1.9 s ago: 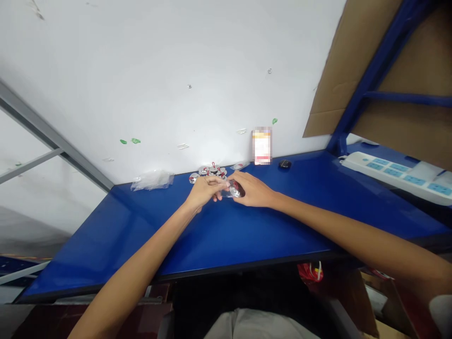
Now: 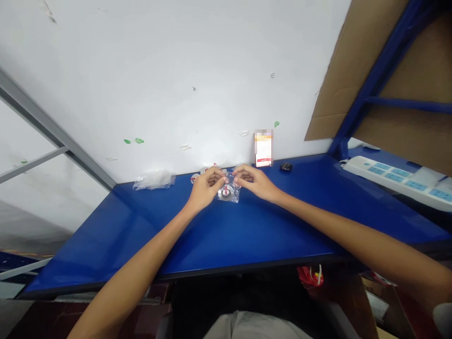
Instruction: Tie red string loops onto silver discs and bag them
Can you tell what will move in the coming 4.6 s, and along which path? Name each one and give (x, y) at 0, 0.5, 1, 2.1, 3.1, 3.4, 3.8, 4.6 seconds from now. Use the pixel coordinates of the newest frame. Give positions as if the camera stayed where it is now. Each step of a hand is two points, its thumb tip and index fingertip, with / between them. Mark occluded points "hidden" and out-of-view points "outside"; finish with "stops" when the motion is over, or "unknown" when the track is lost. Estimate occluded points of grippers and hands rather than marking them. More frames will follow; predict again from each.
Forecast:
small clear plastic bag: (229, 188) (234, 189) (233, 188) (235, 192) (235, 191) (231, 190) (231, 188) (238, 179)
silver disc with red string: (227, 192) (234, 191) (231, 190) (234, 192) (234, 191) (230, 190) (230, 188) (237, 179)
left hand: (228, 179)/(224, 179) (224, 177)/(227, 176) (230, 181)/(226, 172) (233, 191)/(235, 188) (232, 186)/(232, 187) (230, 185)/(229, 188) (228, 182)/(228, 185) (228, 185)/(228, 181)
right hand: (234, 180)/(233, 177) (238, 176)/(236, 176) (234, 181)/(235, 173) (238, 186)/(230, 188) (233, 184)/(234, 184) (233, 185)/(232, 183) (235, 181)/(236, 182) (242, 175)/(243, 176)

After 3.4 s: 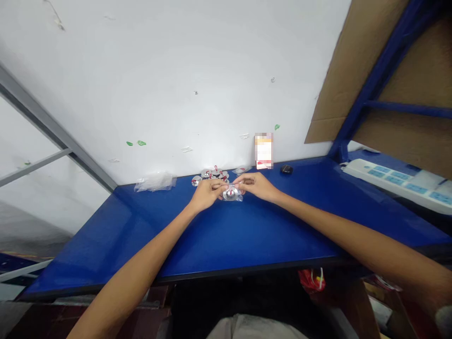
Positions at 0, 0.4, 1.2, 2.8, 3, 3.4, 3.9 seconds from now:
small clear plastic bag: (232, 192) (233, 190) (240, 180) (250, 177) stops
silver disc with red string: (231, 192) (231, 190) (239, 181) hidden hidden hidden hidden
small clear plastic bag: hidden hidden hidden hidden (166, 179) (169, 167) (220, 174)
left hand: (231, 187)/(230, 189) (229, 183)/(229, 187) (229, 187)/(230, 183) (168, 180)/(167, 177) (166, 179)/(166, 177) (162, 160)/(164, 159) (216, 171)/(209, 172)
right hand: (235, 187)/(234, 185) (236, 183)/(237, 184) (243, 177)/(244, 178) (248, 180)/(246, 183) (248, 180)/(247, 183) (248, 179)/(246, 182) (232, 188)/(230, 180)

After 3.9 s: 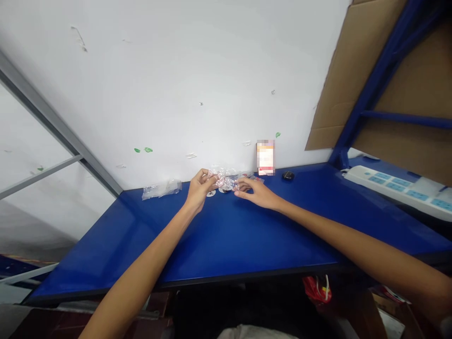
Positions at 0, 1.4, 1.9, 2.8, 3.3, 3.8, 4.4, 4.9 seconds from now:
small clear plastic bag: (223, 180) (232, 191) (234, 194) (233, 196) (200, 177) (198, 176) (219, 187) (227, 191)
silver disc with red string: (210, 193) (210, 193) (210, 193) (210, 193) (210, 193) (209, 192) (234, 194) (236, 192)
left hand: (219, 177)/(213, 178) (235, 202)/(236, 181) (236, 202)/(236, 186) (236, 205)/(238, 193) (203, 184)/(198, 176) (200, 183)/(196, 174) (218, 197)/(218, 185) (227, 202)/(227, 188)
right hand: (235, 194)/(233, 186) (235, 192)/(237, 194) (236, 194)/(243, 197) (233, 198)/(238, 200) (238, 196)/(233, 196) (211, 193)/(213, 194) (236, 192)/(237, 193) (239, 190)/(237, 191)

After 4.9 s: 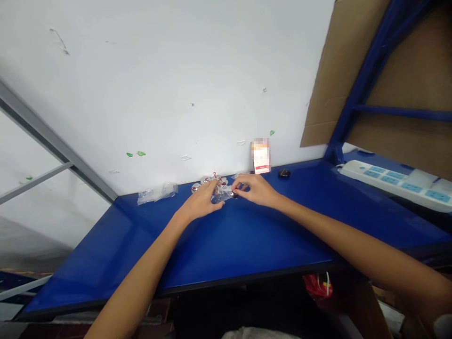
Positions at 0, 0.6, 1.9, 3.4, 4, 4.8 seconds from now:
silver disc with red string: (232, 193) (227, 196) (219, 195) (233, 196) (238, 198) (241, 197)
left hand: (224, 203)/(223, 189) (227, 206)/(223, 194) (231, 202)/(227, 191) (227, 187)/(231, 181) (216, 182)/(222, 193) (225, 205)/(233, 196)
right hand: (235, 191)/(233, 192) (234, 195)/(229, 192) (238, 192)/(230, 194) (223, 205)/(220, 188) (239, 209)/(234, 196) (237, 205)/(231, 196)

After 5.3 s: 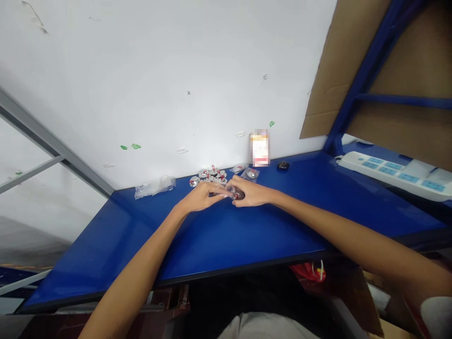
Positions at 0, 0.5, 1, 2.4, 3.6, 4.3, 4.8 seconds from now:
small clear plastic bag: (233, 192) (232, 190) (228, 191) (229, 184) (226, 187) (229, 187) (227, 180)
silver disc with red string: hidden hidden (187, 178) (212, 186) (228, 187) (230, 188) (235, 184)
left hand: (228, 196)/(235, 195) (225, 198)/(230, 194) (190, 180)/(192, 178) (211, 182)/(209, 179) (225, 183)/(211, 183) (228, 185)/(215, 184) (220, 175)/(211, 175)
right hand: (234, 204)/(230, 195) (233, 199)/(230, 191) (232, 201)/(231, 193) (230, 194)/(225, 178) (229, 198)/(221, 181) (226, 197)/(223, 183) (226, 191)/(224, 183)

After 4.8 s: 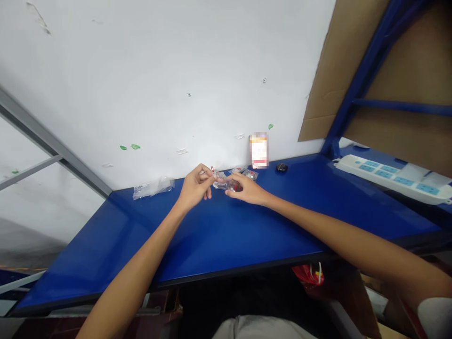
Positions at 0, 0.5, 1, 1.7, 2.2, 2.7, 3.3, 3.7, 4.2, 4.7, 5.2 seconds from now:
small clear plastic bag: (227, 182) (230, 188) (231, 188) (227, 186) (224, 183) (229, 185) (224, 183) (228, 189) (226, 185) (227, 194) (228, 193)
silver disc with red string: (234, 186) (234, 190) (231, 188) (226, 188) (224, 186) (229, 189) (225, 185) (227, 192) (226, 189) (227, 192) (228, 195)
left hand: (220, 176)/(210, 176) (191, 177)/(188, 176) (230, 188)/(227, 185) (223, 180)/(218, 183) (221, 179)/(213, 176) (222, 181)/(221, 175) (222, 179)/(219, 178) (224, 181)/(224, 181) (221, 180)/(222, 178) (223, 196)/(225, 196) (223, 195)/(226, 192)
right hand: (226, 192)/(223, 184) (226, 200)/(223, 190) (229, 184)/(224, 181) (228, 179)/(226, 185) (228, 177)/(226, 180) (230, 178)/(226, 180) (229, 180)/(231, 170) (228, 182)/(227, 183) (229, 180)/(230, 181) (230, 194)/(231, 195) (232, 194)/(229, 193)

